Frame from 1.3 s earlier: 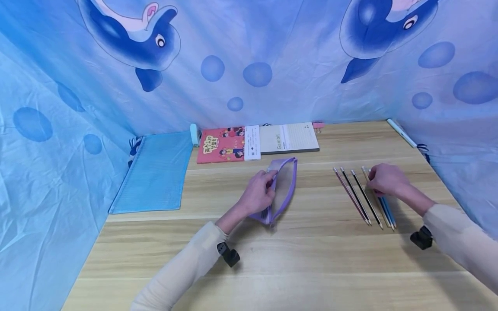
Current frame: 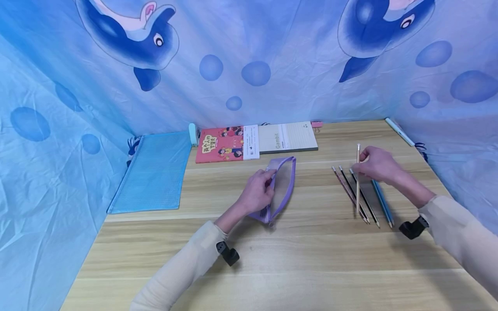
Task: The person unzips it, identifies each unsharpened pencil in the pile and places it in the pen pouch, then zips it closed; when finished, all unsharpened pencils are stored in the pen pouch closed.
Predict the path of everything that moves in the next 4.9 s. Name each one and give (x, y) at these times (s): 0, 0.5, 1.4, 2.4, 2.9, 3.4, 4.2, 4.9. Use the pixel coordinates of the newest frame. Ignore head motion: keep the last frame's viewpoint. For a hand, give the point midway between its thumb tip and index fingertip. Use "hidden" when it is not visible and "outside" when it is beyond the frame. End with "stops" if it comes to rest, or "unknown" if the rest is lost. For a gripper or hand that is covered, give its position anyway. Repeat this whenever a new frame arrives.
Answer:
light wooden unsharpened pencil: (358, 181) (319, 174) (284, 179) (284, 181) (281, 182) (281, 186) (287, 189) (280, 188)
right hand: (356, 165) (324, 162) (287, 170) (287, 171) (282, 177) (282, 180) stops

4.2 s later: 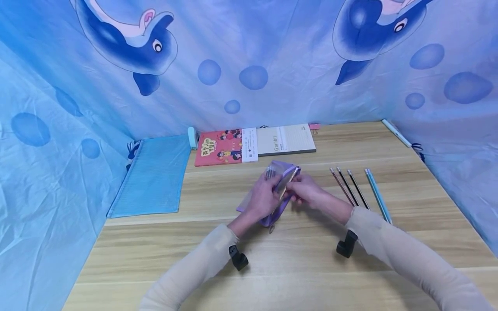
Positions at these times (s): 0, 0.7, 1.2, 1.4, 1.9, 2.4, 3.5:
purple mesh pen pouch: (273, 194) (276, 190) (272, 189) (272, 190) (273, 185) (279, 178) (283, 180)
left hand: (275, 185) (270, 178) (262, 175) (264, 178) (259, 177) (242, 182) unknown
right hand: (283, 187) (283, 184) (294, 162) (298, 164) (297, 169) (306, 161) (231, 189)

